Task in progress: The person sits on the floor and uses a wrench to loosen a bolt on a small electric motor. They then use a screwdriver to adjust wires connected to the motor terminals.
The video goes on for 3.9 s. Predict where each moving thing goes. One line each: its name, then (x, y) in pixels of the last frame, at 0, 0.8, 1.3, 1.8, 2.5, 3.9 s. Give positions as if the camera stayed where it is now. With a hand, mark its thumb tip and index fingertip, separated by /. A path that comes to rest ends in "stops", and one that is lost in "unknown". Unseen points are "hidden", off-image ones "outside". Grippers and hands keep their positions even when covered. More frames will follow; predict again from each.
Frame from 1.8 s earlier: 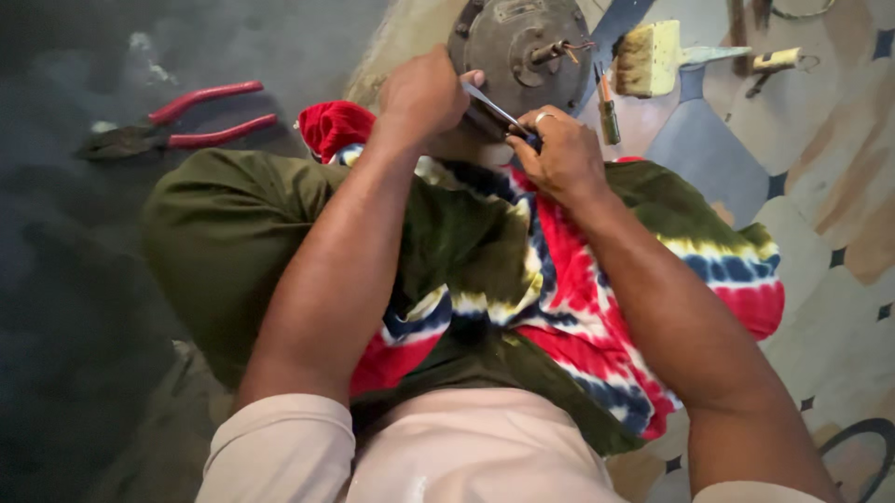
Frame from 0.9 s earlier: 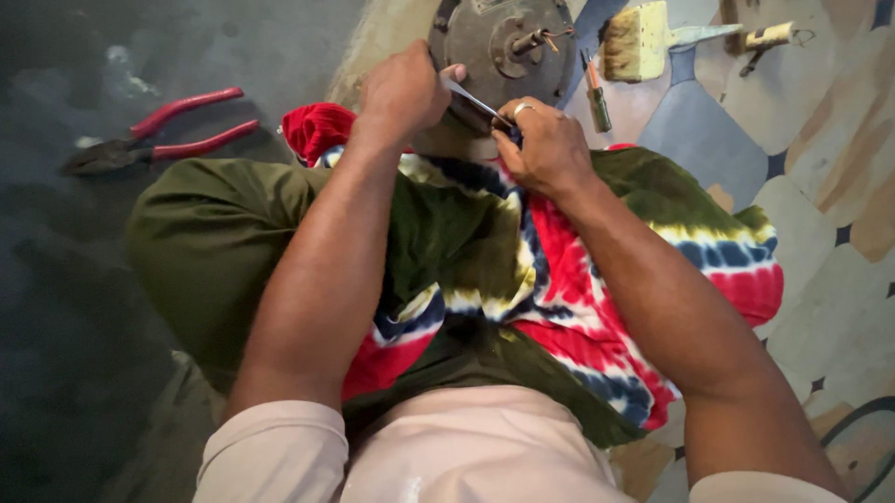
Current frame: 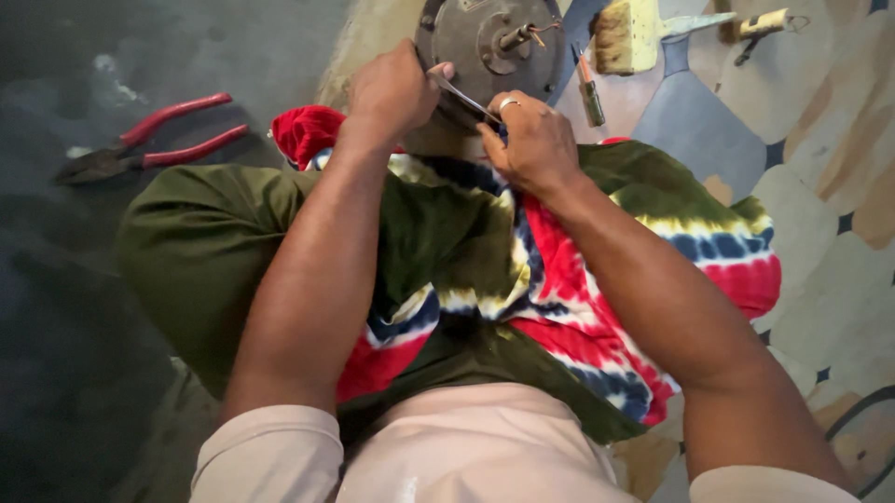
blue-handled screwdriver: (484, 112) (484, 111) (485, 112) (486, 110) (490, 109) (512, 105)
right hand: (477, 126)/(492, 114) (474, 124)/(494, 118) (484, 128)/(486, 115) (481, 128)/(499, 114) (481, 122)/(500, 121) (510, 131)/(521, 98)

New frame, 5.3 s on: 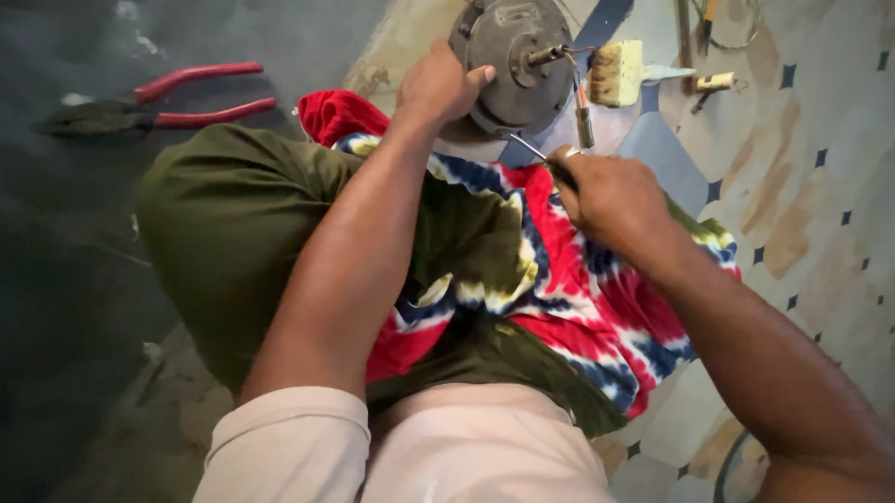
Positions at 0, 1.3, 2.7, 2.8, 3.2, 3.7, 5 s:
round grey-brown fan motor: (513, 63) (524, 69) (531, 84) (532, 82) (525, 72) (525, 79) (526, 88)
blue-handled screwdriver: (547, 161) (549, 149) (539, 146) (539, 145) (580, 151) (577, 143) (571, 143)
left hand: (490, 73)/(443, 56) (505, 59)/(453, 62) (508, 71)/(463, 63) (508, 71)/(463, 63) (506, 65)/(460, 61) (505, 65)/(449, 56) (503, 66)/(460, 68)
right hand: (553, 185)/(556, 164) (558, 156)/(556, 143) (538, 156)/(553, 147) (542, 156)/(555, 149) (594, 177)/(594, 145) (600, 164)/(591, 146) (596, 158)/(591, 150)

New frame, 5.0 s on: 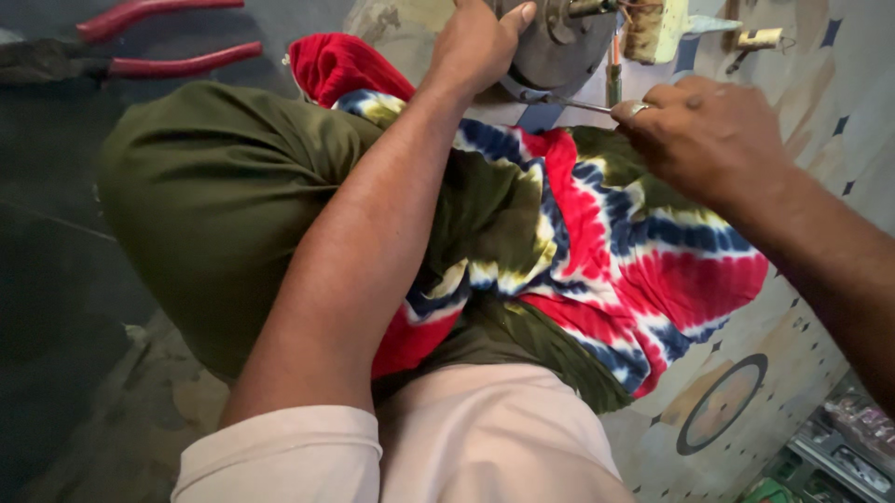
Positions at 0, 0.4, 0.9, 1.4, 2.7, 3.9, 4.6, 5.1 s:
round grey-brown fan motor: (550, 35) (548, 36) (549, 38) (540, 22) (673, 32) stops
blue-handled screwdriver: (606, 110) (590, 116) (585, 106) (609, 109) (689, 193) stops
left hand: (527, 6)/(474, 5) (527, 6)/(468, 2) (522, 5)/(485, 10) (521, 5)/outside (478, 267)/(497, 244) outside (542, 119)/(525, 105) (532, 123)/(499, 114)
right hand: (629, 129)/(623, 118) (609, 149)/(611, 136) (605, 128)/(598, 117) (620, 119)/(622, 102) (689, 295)/(698, 286) (777, 345)/(766, 326) (793, 348)/(825, 342) (800, 331)/(827, 318)

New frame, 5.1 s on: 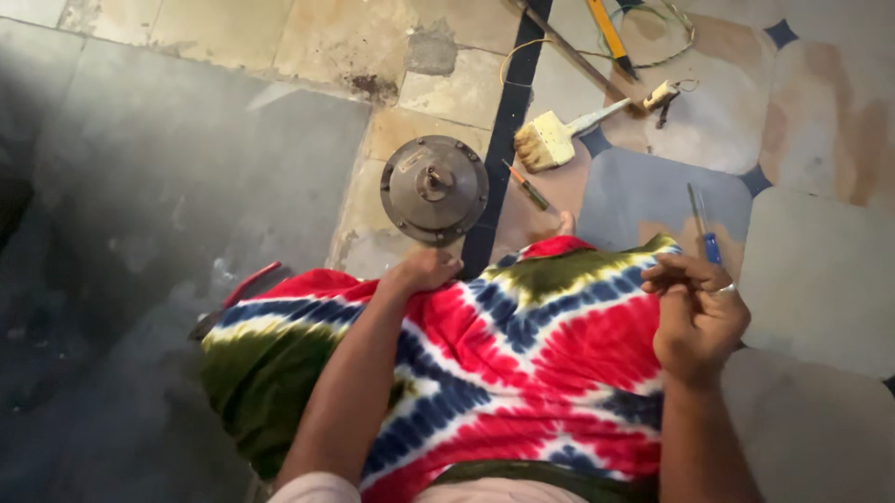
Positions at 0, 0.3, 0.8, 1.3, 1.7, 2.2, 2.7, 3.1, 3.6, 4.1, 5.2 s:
round grey-brown fan motor: (435, 190) (435, 190) (434, 178) (440, 179) (439, 180) (416, 171) (399, 169) (409, 168) (418, 173) (438, 189) (437, 181)
left hand: (460, 261)/(451, 268) (428, 237)/(431, 237) (377, 172)/(367, 167) (411, 188)/(386, 166) (408, 187)/(381, 163) (402, 177)/(403, 158) (407, 170)/(404, 155) (411, 169)/(406, 156) (419, 175)/(414, 159) (399, 170)/(400, 167) (409, 189)/(403, 191)
right hand: (673, 279)/(663, 257) (624, 201)/(610, 175) (483, 169)/(491, 160) (491, 188)/(502, 163) (488, 194)/(498, 168) (441, 176)/(432, 149) (412, 159)/(412, 143) (419, 161)/(412, 132) (457, 159)/(448, 134) (471, 177)/(474, 185) (450, 180)/(466, 143)

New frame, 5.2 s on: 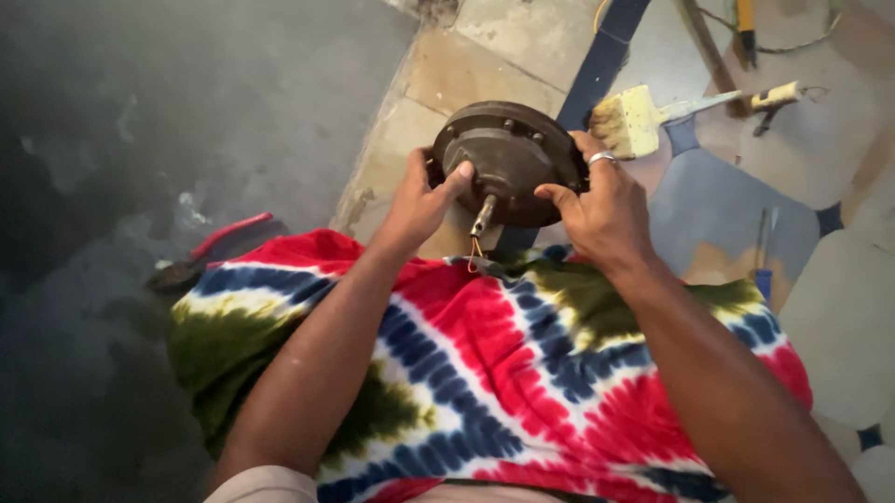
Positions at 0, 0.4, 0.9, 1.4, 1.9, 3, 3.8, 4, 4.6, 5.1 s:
round grey-brown fan motor: (508, 163) (488, 172) (497, 164) (488, 154) (488, 160) (489, 161) (492, 165) (492, 168) (490, 175) (496, 170)
left hand: (465, 166)/(447, 152) (447, 171)/(420, 144) (436, 231)/(440, 242) (459, 225)/(435, 214) (447, 224)/(438, 227) (454, 222)/(440, 228) (447, 226)/(436, 223) (432, 234)/(423, 225) (432, 241)/(428, 230) (436, 237)/(433, 227)
right hand: (537, 185)/(576, 133) (509, 194)/(542, 141) (517, 180)/(547, 135) (505, 178)/(536, 127) (502, 184)/(535, 135) (497, 183)/(534, 135) (505, 198)/(534, 144) (508, 204)/(536, 148) (502, 203)/(535, 148) (505, 191)/(536, 141)

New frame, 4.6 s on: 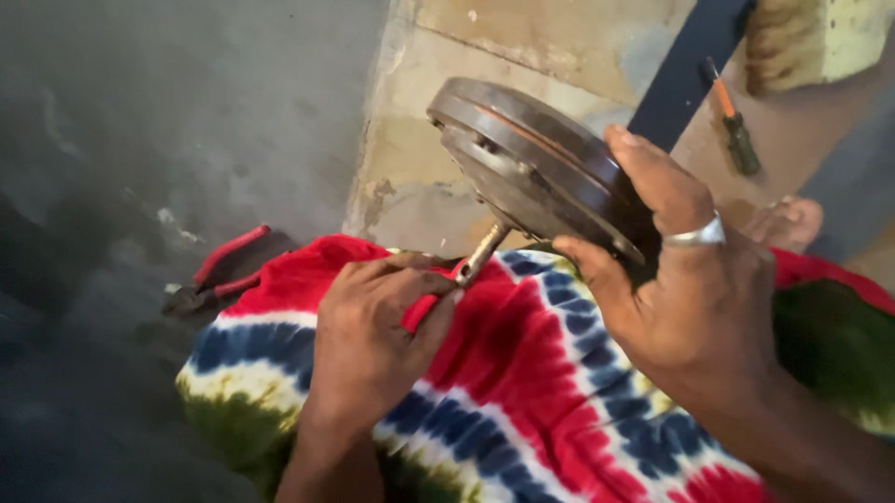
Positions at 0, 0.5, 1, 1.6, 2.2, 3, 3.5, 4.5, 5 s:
round grey-brown fan motor: (543, 169) (556, 163) (550, 161) (549, 163) (554, 170) (574, 181) (575, 198) (562, 243) (527, 245)
left hand: (452, 297)/(442, 287) (455, 292)/(446, 287) (457, 285)/(446, 285) (442, 297)/(436, 291) (450, 289)/(440, 292) (456, 263)/(444, 276) (469, 264)/(458, 261) (473, 190)/(473, 170) (421, 175)/(403, 136)
right hand: (563, 246)/(632, 147) (565, 230)/(636, 130) (565, 237)/(638, 136) (562, 235)/(637, 140) (565, 235)/(644, 147) (588, 209)/(659, 148) (616, 208)/(654, 152) (563, 285)/(653, 180) (574, 288)/(590, 229)

